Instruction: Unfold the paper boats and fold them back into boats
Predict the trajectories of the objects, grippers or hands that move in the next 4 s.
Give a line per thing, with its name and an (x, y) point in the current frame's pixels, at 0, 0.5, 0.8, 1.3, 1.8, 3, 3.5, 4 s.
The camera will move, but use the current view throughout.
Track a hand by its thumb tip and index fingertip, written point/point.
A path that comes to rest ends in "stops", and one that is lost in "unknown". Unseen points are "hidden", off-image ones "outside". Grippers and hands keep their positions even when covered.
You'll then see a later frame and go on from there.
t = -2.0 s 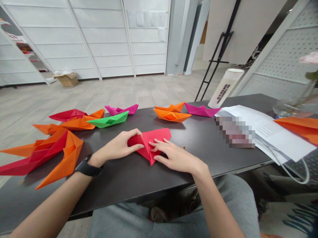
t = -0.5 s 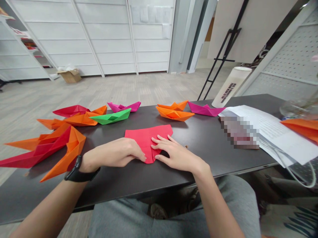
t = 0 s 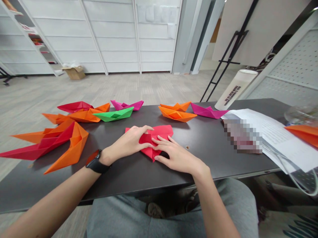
red origami paper: (153, 141) (148, 142) (148, 141) (149, 142) (150, 143) (152, 147) stops
left hand: (152, 144)/(154, 132) (137, 160)/(144, 169) (138, 158)/(145, 162) (141, 156)/(146, 154) (149, 143)/(151, 132) (148, 146)/(151, 129) (148, 146)/(145, 143) (132, 151)/(132, 150)
right hand: (155, 159)/(150, 150) (154, 158)/(151, 150) (152, 162)/(150, 150) (151, 162)/(150, 150) (157, 157)/(151, 144) (161, 151)/(160, 128) (160, 151)/(159, 146) (171, 157)/(166, 145)

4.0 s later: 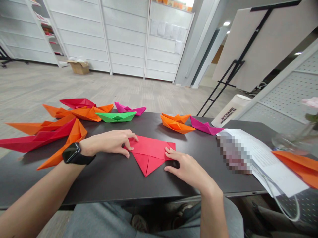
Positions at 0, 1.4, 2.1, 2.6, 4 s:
red origami paper: (150, 153) (153, 144) (151, 143) (151, 150) (155, 143)
left hand: (130, 156)/(129, 155) (138, 155)/(141, 146) (139, 130)/(135, 128) (134, 142)/(140, 142) (144, 145)/(148, 132)
right hand: (167, 167)/(164, 154) (157, 159)/(157, 160) (172, 145)/(175, 137) (171, 153)/(164, 148) (176, 150)/(173, 147)

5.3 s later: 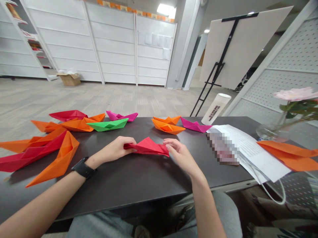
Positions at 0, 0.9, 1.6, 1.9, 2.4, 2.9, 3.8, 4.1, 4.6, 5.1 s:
red origami paper: (147, 147) (148, 153) (141, 152) (141, 153) (140, 152) (139, 150) (139, 149) (142, 146) (151, 133) (152, 133)
left hand: (137, 149)/(135, 152) (139, 157)/(144, 157) (139, 148)/(142, 146) (139, 147)/(141, 145) (140, 150)/(143, 147) (139, 147)/(143, 143) (140, 154)/(145, 145) (139, 148)/(139, 139) (135, 137)/(132, 133) (136, 140)/(132, 134)
right hand: (166, 146)/(164, 144) (162, 151)/(157, 151) (160, 153)/(162, 153) (161, 152)/(158, 151) (158, 158)/(159, 156) (159, 154)/(159, 152) (161, 149)/(159, 147) (163, 147)/(161, 153) (171, 139)/(167, 143) (171, 139)/(167, 143)

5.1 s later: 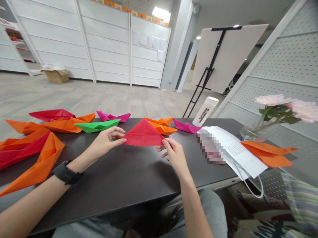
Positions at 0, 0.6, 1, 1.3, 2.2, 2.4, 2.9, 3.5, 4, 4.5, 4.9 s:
red origami paper: (144, 134) (140, 138) (142, 139) (143, 140) (140, 139) (140, 140) (138, 140) (139, 141) (140, 139) stops
left hand: (128, 141)/(124, 135) (128, 139)/(124, 138) (124, 141)/(121, 139) (126, 145)/(124, 144) (125, 145)/(122, 143) (125, 146)/(123, 142) (124, 146)/(123, 144) (124, 148)/(123, 142) (122, 146)/(122, 140) (122, 145)/(121, 139) (122, 145)/(119, 138)
right hand: (163, 140)/(159, 144) (157, 147)/(154, 154) (158, 149)/(157, 152) (159, 150)/(158, 152) (158, 147)/(159, 148) (157, 147)/(157, 148) (156, 148)/(155, 153) (155, 148)/(155, 156) (159, 146)/(156, 151) (161, 146)/(157, 150) (159, 145)/(158, 138)

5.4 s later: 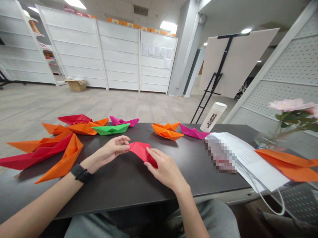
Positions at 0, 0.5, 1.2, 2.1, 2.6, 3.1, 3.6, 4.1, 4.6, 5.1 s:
red origami paper: (142, 151) (138, 151) (136, 150) (146, 153) (145, 162) (147, 162) (145, 165) stops
left hand: (130, 148)/(129, 141) (130, 147)/(128, 141) (126, 144)/(127, 139) (135, 149)/(128, 153) (132, 157)/(127, 162) (132, 153)/(137, 153) (130, 165)/(141, 165) (134, 171)/(143, 171) (137, 175)/(141, 173) (139, 177)/(142, 175)
right hand: (146, 163)/(144, 149) (145, 164)/(140, 158) (149, 159)/(142, 162) (159, 150)/(156, 150) (154, 156)/(150, 150) (160, 158)/(150, 152) (158, 169)/(144, 159) (158, 176)/(146, 168) (156, 177)/(143, 168) (155, 178)/(143, 171)

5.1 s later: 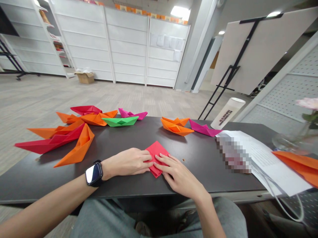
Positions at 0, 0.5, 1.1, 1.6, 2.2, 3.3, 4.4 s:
red origami paper: (156, 158) (156, 158) (157, 163) (157, 161) (156, 158) (158, 158) (142, 151)
left hand: (149, 169)/(151, 168) (150, 169)/(151, 167) (149, 157)/(156, 152) (152, 152)/(154, 150) (149, 153)/(152, 155) (142, 162)/(144, 161) (139, 144)/(139, 145)
right hand: (164, 172)/(153, 165) (165, 172)/(154, 163) (171, 159)/(165, 157) (169, 161)/(162, 153) (165, 164)/(159, 156) (176, 162)/(171, 158) (146, 165)/(153, 141)

